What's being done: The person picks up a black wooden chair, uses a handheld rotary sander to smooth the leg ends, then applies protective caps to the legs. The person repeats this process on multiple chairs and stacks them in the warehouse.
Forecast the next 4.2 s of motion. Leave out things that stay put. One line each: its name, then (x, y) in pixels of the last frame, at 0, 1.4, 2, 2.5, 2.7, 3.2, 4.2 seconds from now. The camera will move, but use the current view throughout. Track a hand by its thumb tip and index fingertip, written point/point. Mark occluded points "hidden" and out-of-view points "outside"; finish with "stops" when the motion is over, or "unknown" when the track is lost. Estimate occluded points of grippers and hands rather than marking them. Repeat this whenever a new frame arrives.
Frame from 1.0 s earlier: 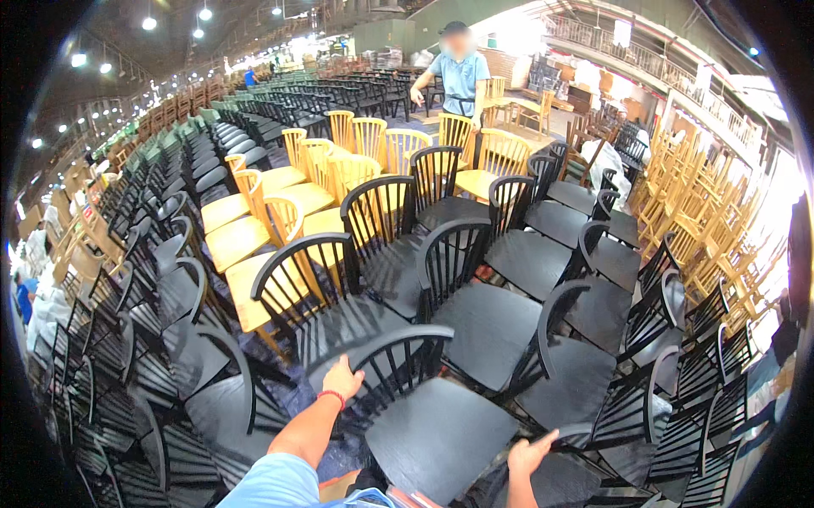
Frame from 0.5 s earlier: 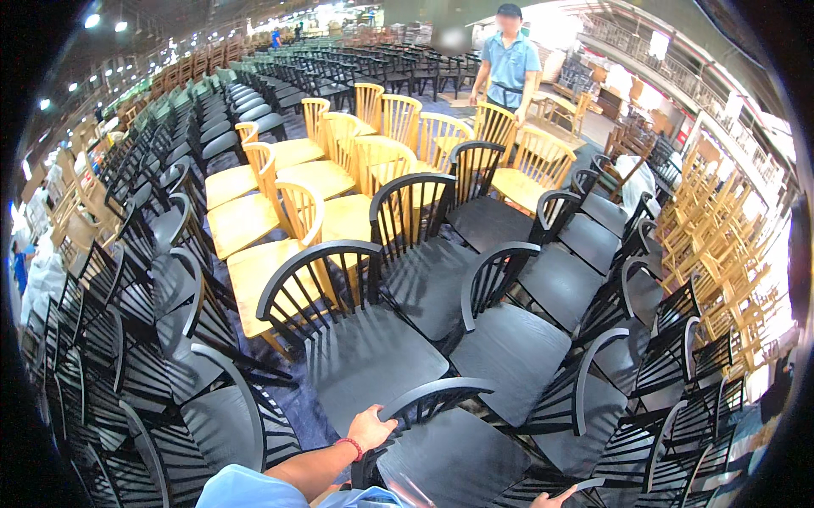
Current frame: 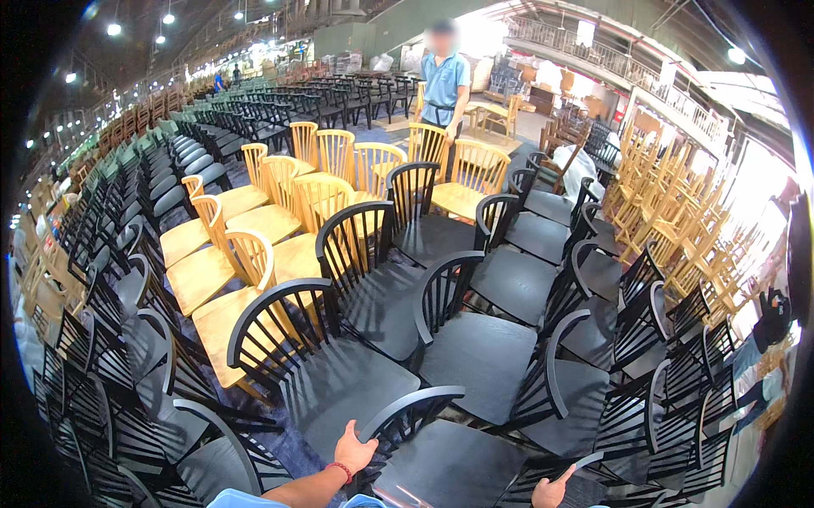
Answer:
left hand: (376, 441)/(351, 421) (380, 436)/(365, 423) outside unknown
right hand: (546, 480)/(581, 463) (546, 475)/(579, 462) (545, 473)/(578, 463) (547, 472)/(579, 460) (545, 476)/(577, 459) (547, 478)/(580, 461) outside

